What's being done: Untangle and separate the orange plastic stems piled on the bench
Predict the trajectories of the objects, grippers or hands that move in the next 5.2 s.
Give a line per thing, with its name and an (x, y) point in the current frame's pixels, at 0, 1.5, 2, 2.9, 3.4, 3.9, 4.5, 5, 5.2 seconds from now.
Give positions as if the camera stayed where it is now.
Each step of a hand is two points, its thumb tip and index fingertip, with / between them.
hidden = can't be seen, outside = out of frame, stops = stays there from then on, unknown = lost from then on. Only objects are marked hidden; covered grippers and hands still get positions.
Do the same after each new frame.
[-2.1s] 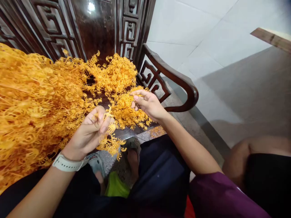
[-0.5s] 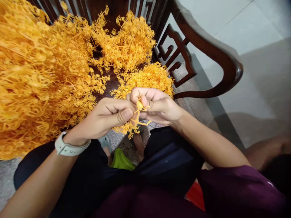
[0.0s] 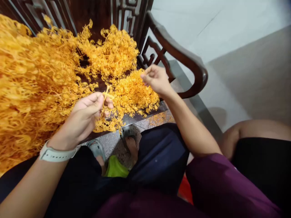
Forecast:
orange plastic branching stem: (106, 112) (99, 102) (99, 101) (99, 104) (104, 129) (80, 128) (96, 112) (104, 106) (106, 105)
left hand: (109, 96)/(110, 105) (104, 88)/(93, 91) (98, 80)/(100, 82) (87, 76)/(87, 73) (98, 106)/(90, 99) (56, 85)/(50, 88) (92, 89)/(90, 93) (111, 99)/(111, 106) (108, 95)/(110, 105)
right hand: (139, 75)/(144, 77) (107, 96)/(111, 94) (139, 77)/(142, 76) (102, 97)/(108, 102) (116, 122)/(120, 124) (142, 72)/(146, 73) (94, 119)/(107, 115) (108, 98)/(118, 101) (110, 98)/(119, 103)

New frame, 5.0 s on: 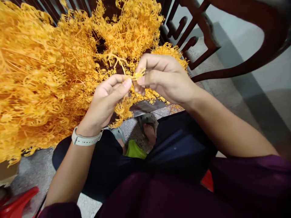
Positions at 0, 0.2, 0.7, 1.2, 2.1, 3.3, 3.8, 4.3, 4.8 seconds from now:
orange plastic branching stem: (126, 88) (128, 88) (130, 98) (139, 105) (121, 95) (127, 91) (127, 99) (123, 110) (117, 100)
left hand: (133, 80)/(133, 88) (129, 76)/(131, 88) (134, 82)/(131, 93) (134, 92)/(127, 110) (112, 68)/(119, 74) (137, 88)/(139, 93) (142, 89)/(142, 106) (145, 96)/(135, 114) (130, 86)/(135, 86)
right hand: (130, 78)/(141, 81) (132, 79)/(142, 84) (133, 90)/(140, 96) (165, 111)/(162, 109) (143, 76)/(145, 80) (145, 61)/(148, 66) (153, 44)/(154, 57) (184, 9)/(182, 31) (170, 35)/(170, 46)

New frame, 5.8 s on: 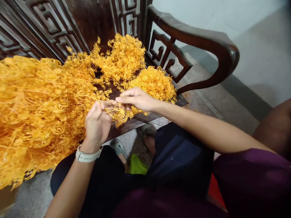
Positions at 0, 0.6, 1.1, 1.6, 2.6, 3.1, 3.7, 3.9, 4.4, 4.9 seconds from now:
orange plastic branching stem: (114, 110) (116, 125) (113, 108) (112, 109) (104, 129) (106, 112) (103, 109) (103, 111) (101, 132) (96, 125)
left hand: (102, 98)/(105, 110) (105, 99)/(112, 122) (118, 105)/(109, 99) (119, 103)/(115, 104) (106, 110)/(103, 111) (119, 107)/(120, 110) (118, 110)/(122, 116) (120, 114)/(119, 124) (108, 120)/(103, 136) (107, 107)/(102, 118)
right hand: (114, 100)/(122, 106) (147, 66)/(152, 69) (130, 84)/(133, 90) (117, 100)/(124, 101) (146, 68)/(149, 67) (132, 85)/(136, 81) (118, 113)/(122, 106) (119, 117)/(123, 110) (124, 127)/(130, 122) (147, 77)/(147, 74)

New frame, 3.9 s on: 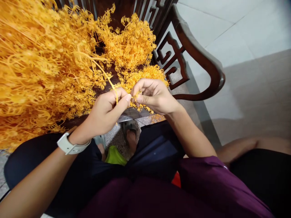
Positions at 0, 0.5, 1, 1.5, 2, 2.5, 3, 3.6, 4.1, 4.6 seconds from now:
orange plastic branching stem: (114, 90) (117, 112) (105, 103) (112, 95) (114, 95) (119, 106) (124, 117) (125, 103) (125, 96) (125, 99)
left hand: (132, 98)/(126, 109) (133, 99)/(115, 116) (124, 86)/(112, 97) (136, 104)/(129, 108) (136, 103)/(132, 107) unknown
right hand: (134, 102)/(134, 96) (147, 111)/(146, 109) (155, 72)/(155, 70) (139, 101)/(135, 99) (149, 97)/(150, 98) (170, 99)/(169, 101) (129, 114)/(128, 111) (142, 104)/(143, 95) (145, 98)/(141, 85) (142, 94)/(141, 92)

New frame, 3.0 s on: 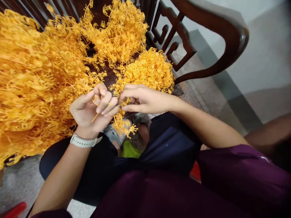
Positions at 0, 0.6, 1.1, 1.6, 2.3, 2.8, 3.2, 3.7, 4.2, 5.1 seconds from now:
orange plastic branching stem: (116, 115) (114, 100) (112, 94) (113, 96) (113, 95) (147, 122) (103, 96) (99, 95) (111, 108) (111, 112)
left hand: (102, 86)/(100, 101) (132, 103)/(124, 96) (122, 93)/(117, 97) (127, 94)/(126, 100) (134, 99)/(126, 107) (141, 119)/(143, 121) (128, 96)/(127, 104) (123, 86)/(121, 96) (125, 95)/(114, 109) (120, 97)/(118, 118)
right hand: (123, 110)/(122, 107) (129, 98)/(130, 88) (128, 91)/(125, 79) (123, 88)/(127, 85) (121, 82)/(131, 82) (126, 54)/(130, 55) (145, 59)/(148, 59) (116, 85)/(121, 85) (122, 88)/(130, 85) (147, 49)/(152, 51)

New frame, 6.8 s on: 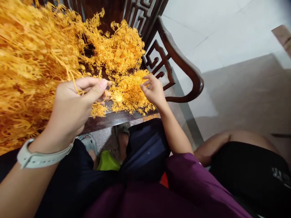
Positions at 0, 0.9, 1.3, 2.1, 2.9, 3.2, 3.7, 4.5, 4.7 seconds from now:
orange plastic branching stem: (86, 94) (108, 99) (104, 96) (117, 105) (122, 104) (117, 105) (119, 102) (121, 100) (121, 99)
left hand: (108, 83)/(109, 87) (115, 86)/(113, 90) (128, 99)/(128, 103) (113, 81)/(126, 97) (128, 97)/(128, 97) (119, 91)/(119, 92) (122, 90)/(118, 94) (126, 93)/(122, 100) (124, 92)/(119, 97)
right hand: (141, 85)/(143, 82) (119, 99)/(124, 99) (134, 84)/(136, 84) (124, 90)/(122, 97) (137, 81)/(132, 92) (119, 106)/(124, 103) (124, 99)/(129, 101) (124, 93)/(129, 96) (123, 97)/(128, 98)

